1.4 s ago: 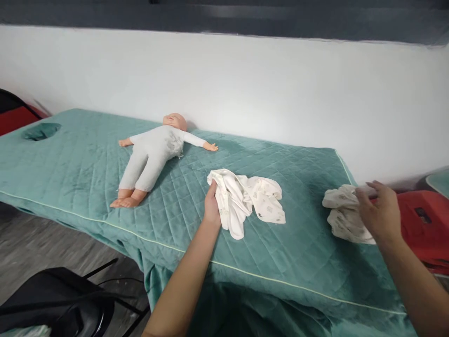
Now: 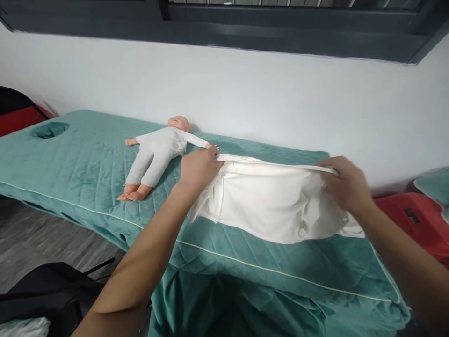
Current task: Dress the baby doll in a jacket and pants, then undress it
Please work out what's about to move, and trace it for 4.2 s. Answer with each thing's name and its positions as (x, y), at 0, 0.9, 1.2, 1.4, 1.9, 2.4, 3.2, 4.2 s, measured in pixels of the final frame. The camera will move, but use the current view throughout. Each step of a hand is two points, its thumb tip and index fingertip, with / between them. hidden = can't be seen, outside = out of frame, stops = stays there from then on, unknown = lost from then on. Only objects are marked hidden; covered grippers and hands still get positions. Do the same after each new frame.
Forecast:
white patterned baby jacket: (272, 200) (256, 195) (254, 183) (253, 183) (254, 182) (254, 184) (252, 182) (255, 180)
left hand: (222, 160)/(217, 156) (247, 174)/(243, 162) (246, 163)/(242, 153) (246, 162)/(240, 155) (244, 160)/(239, 153) (245, 165)/(237, 158) (228, 191)/(232, 184) (198, 166)/(199, 160)
right hand: (325, 173)/(316, 167) (262, 182)/(272, 170) (261, 170)/(270, 161) (260, 168)/(267, 163) (260, 168)/(268, 160) (259, 170)/(268, 163) (252, 216)/(255, 196) (231, 158)/(235, 152)

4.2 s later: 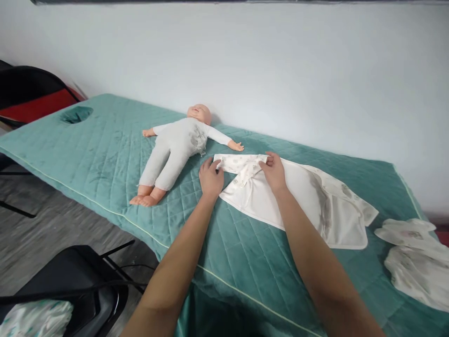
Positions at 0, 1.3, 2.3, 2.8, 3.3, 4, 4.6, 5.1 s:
white patterned baby jacket: (290, 195) (305, 200) (296, 197) (285, 197) (281, 195) (284, 194) (277, 194) (281, 194)
left hand: (220, 168)/(221, 161) (260, 207)/(263, 206) (251, 202)/(256, 199) (250, 200)/(254, 197) (248, 199)/(252, 195) (248, 199)/(252, 192) (265, 174)/(262, 160) (264, 177)/(270, 160)
right hand: (261, 162)/(266, 153) (278, 167)/(277, 164) (270, 169)/(264, 164) (338, 194)/(338, 186) (354, 190)/(350, 185) (362, 192)/(366, 184) (290, 184)/(301, 174) (300, 186)/(316, 172)

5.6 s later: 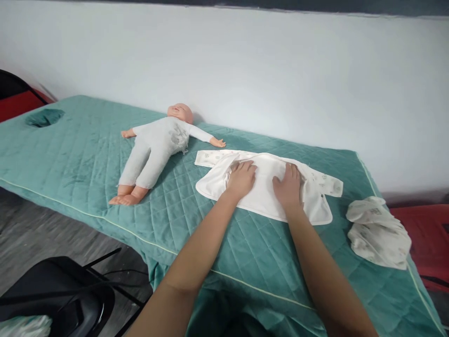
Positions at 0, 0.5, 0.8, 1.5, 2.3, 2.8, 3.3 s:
left hand: (253, 174)/(257, 168) (259, 168)/(255, 156) (258, 165)/(255, 156) (250, 161)/(250, 154) (227, 182)/(235, 174) (130, 154)/(134, 151) (144, 145)/(161, 146)
right hand: (276, 177)/(286, 164) (265, 176)/(268, 166) (268, 168)/(276, 158) (275, 168)/(279, 160) (253, 174)/(253, 163) (183, 122)/(195, 118) unknown

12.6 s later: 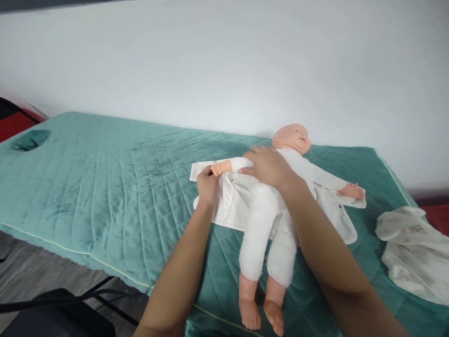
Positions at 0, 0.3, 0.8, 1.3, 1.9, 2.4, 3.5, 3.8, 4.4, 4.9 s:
baby doll with white cloth body: (279, 193) (280, 193) (281, 194) (279, 193) (282, 188) (282, 187) (269, 186) (263, 187) stops
white patterned baby jacket: (239, 198) (236, 198) (238, 200) (239, 200) (240, 195) (240, 194) (232, 196) (223, 177) (251, 188) (248, 185)
left hand: (222, 172)/(222, 167) (219, 167)/(218, 166) (230, 171)/(232, 173) (234, 173)/(237, 173) (235, 174)/(230, 172) (235, 176)/(232, 178) (246, 158)/(246, 164) (252, 165)/(254, 163) (249, 231)/(256, 218) (228, 214)/(232, 204)
right hand: (242, 170)/(246, 163) (245, 168)/(250, 164) (245, 167)/(252, 164) (246, 167)/(250, 162) (316, 173)/(317, 164) (316, 178)/(319, 172) (295, 182)/(301, 168) (284, 186)/(293, 167) stops

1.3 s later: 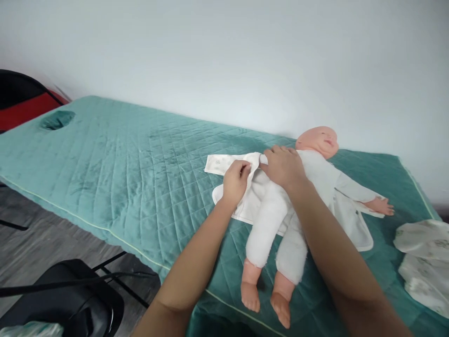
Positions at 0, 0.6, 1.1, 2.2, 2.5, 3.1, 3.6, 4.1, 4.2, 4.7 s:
baby doll with white cloth body: (295, 192) (298, 187) (297, 186) (284, 184) (278, 184) stops
white patterned baby jacket: (251, 195) (252, 191) (252, 190) (246, 190) (239, 171) (271, 182) (264, 180) (265, 185) (266, 187) (280, 179)
left hand: (250, 167)/(253, 168) (250, 169)/(245, 167) (250, 171)/(246, 173) (265, 154)/(263, 159) (271, 161)/(272, 160) (266, 224)/(275, 212) (243, 207)/(248, 197) (240, 217)/(245, 216) (243, 225)/(249, 222) (291, 207)/(289, 206)
right hand: (263, 162)/(267, 158) (336, 175)/(337, 166) (335, 180)/(337, 175) (314, 182)/(319, 169) (302, 185)/(310, 168) (300, 183)/(308, 166) (302, 185)/(308, 167) (302, 185)/(309, 168) (302, 185)/(308, 168) (328, 184)/(323, 174)

